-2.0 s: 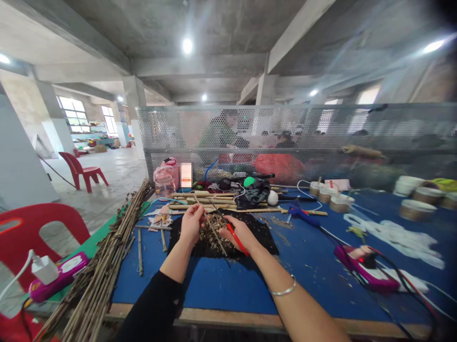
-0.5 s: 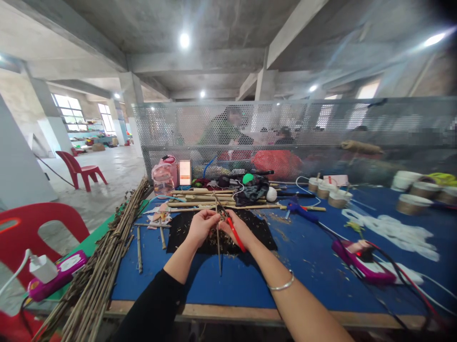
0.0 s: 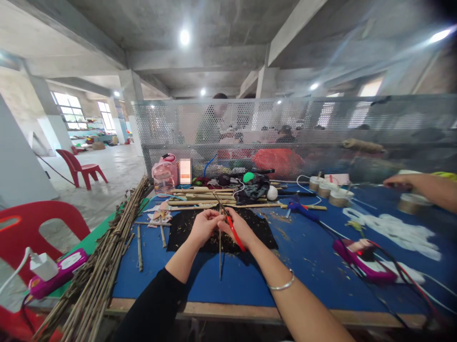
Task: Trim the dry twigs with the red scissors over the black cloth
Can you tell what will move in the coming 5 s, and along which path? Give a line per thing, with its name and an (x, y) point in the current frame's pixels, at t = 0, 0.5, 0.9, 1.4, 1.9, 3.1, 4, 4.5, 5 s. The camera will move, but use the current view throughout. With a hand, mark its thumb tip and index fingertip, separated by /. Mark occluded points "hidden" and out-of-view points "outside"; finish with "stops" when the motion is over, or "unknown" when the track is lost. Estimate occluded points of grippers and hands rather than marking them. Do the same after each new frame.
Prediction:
right hand: (218, 224)/(221, 212) (218, 222)/(221, 214) (218, 222)/(220, 218) (215, 227)/(218, 219) (213, 230)/(216, 216) stops

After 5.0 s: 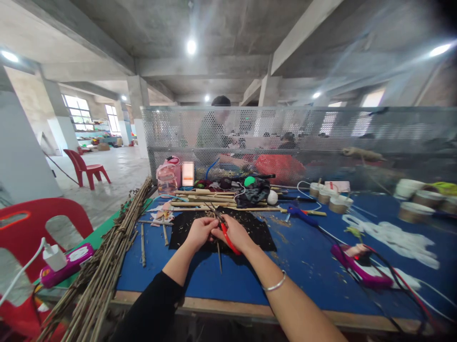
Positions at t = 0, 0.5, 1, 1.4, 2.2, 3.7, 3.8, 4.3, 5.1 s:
right hand: (213, 232)/(218, 218) (214, 230)/(219, 225) (211, 234)/(218, 220) (213, 231)/(220, 228) (213, 230)/(217, 221) stops

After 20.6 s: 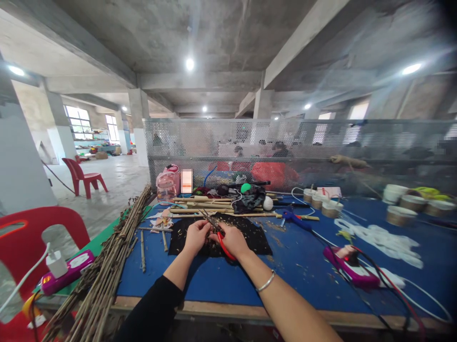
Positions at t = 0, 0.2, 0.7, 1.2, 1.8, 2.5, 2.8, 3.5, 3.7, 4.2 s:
red-handled scissors: (219, 234) (219, 233) (219, 233) (218, 233) (218, 232) (220, 234) (221, 233) (238, 223) (242, 221) (219, 233)

